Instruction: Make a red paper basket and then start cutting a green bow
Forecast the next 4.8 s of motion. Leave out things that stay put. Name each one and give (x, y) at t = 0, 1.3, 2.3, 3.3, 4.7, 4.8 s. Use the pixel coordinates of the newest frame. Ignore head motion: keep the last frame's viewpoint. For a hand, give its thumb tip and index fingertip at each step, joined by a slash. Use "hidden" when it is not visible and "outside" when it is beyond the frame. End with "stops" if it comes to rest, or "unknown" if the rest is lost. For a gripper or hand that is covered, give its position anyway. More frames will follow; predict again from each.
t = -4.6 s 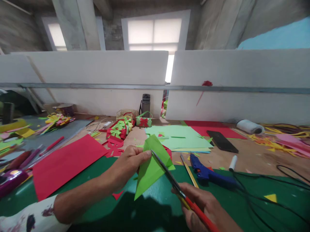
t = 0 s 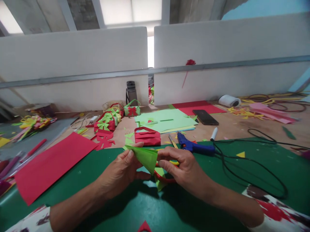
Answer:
bright green folded paper: (146, 157) (153, 158) (150, 167) (151, 184) (163, 145) (162, 147)
red and yellow handled scissors: (161, 171) (158, 175) (153, 156) (155, 156) (145, 140) (147, 139)
red paper basket: (147, 137) (147, 137) (147, 137) (147, 137) (134, 129) (133, 129)
left hand: (136, 150)/(146, 146) (146, 161)/(150, 156) (145, 162)/(147, 153) (153, 167)/(155, 170) (151, 146)/(151, 148) (148, 143)/(149, 144)
right hand: (158, 162)/(153, 160) (164, 157)/(168, 166) (162, 162)/(160, 168) (160, 170)/(165, 179) (170, 145)/(167, 148) (170, 147)/(167, 150)

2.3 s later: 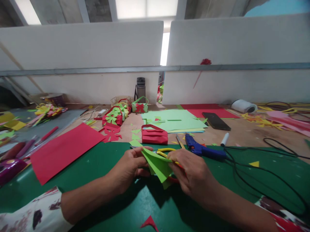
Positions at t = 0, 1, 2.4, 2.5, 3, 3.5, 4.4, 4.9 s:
bright green folded paper: (159, 165) (159, 182) (173, 144) (172, 147) (164, 159) (176, 152) (167, 170) (163, 175)
red and yellow handled scissors: (162, 155) (163, 155) (153, 138) (154, 137) (147, 136) stops
red paper basket: (155, 135) (155, 135) (142, 126) stops
rectangular green paper offcut: (167, 184) (167, 184) (167, 184) (167, 184) (149, 157) (138, 141) (135, 142) (135, 142)
thin green paper strip: hidden hidden hidden hidden (128, 148) (125, 145) (121, 141) (121, 141)
left hand: (154, 159)/(155, 151) (163, 165)/(164, 169) (158, 145)/(158, 147) (156, 141)/(157, 142) (160, 153)/(157, 143) (137, 147)/(136, 153) (161, 165)/(151, 171) (158, 167)/(147, 172)
right hand: (172, 161)/(170, 167) (169, 169)/(174, 179) (180, 146)/(177, 148) (180, 148)/(176, 150) (177, 158)/(177, 164) (183, 152)/(184, 157) (175, 163)/(180, 170) (171, 188)/(164, 176)

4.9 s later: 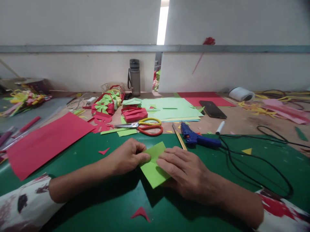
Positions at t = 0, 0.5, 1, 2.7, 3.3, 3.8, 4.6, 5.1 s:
bright green folded paper: (156, 166) (159, 167) (157, 168) (156, 166) (156, 170) (153, 168) (149, 163) (149, 161)
left hand: (151, 157)/(140, 163) (154, 179)/(150, 182) (149, 171)/(148, 179) (160, 202)/(162, 177) unknown
right hand: (164, 179)/(157, 167) (165, 175)/(166, 186) (163, 177)/(164, 179) (166, 166)/(167, 175) (168, 168)/(160, 161) (171, 175)/(161, 176) (160, 161)/(162, 167) (160, 159)/(162, 164)

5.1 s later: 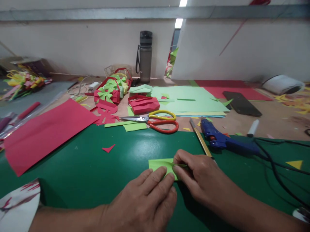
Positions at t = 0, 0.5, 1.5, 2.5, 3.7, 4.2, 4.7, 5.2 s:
bright green folded paper: (164, 168) (163, 168) (163, 168) (175, 170) (172, 171) (172, 169) (173, 175) (176, 169)
left hand: outside/(176, 192) outside/(174, 190) (176, 230)/(174, 190) (173, 197)/(172, 171) (161, 166)/(166, 148) (160, 166)/(164, 160) (159, 173)/(164, 158) (164, 173)/(164, 184)
right hand: (177, 165)/(181, 173) (176, 165)/(180, 173) (175, 164)/(177, 172) (187, 175)/(178, 158) (192, 174)/(189, 170) (191, 182)/(188, 184) (189, 186)/(182, 161) (193, 176)/(196, 186)

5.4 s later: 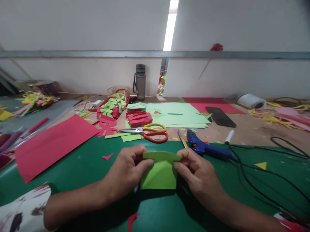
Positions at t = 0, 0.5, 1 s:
bright green folded paper: (160, 169) (156, 178) (153, 179)
left hand: (154, 161)/(150, 167) (154, 167)/(150, 166) (147, 204)/(147, 194)
right hand: (176, 161)/(176, 162) (173, 182)/(155, 175) (168, 188)/(156, 190)

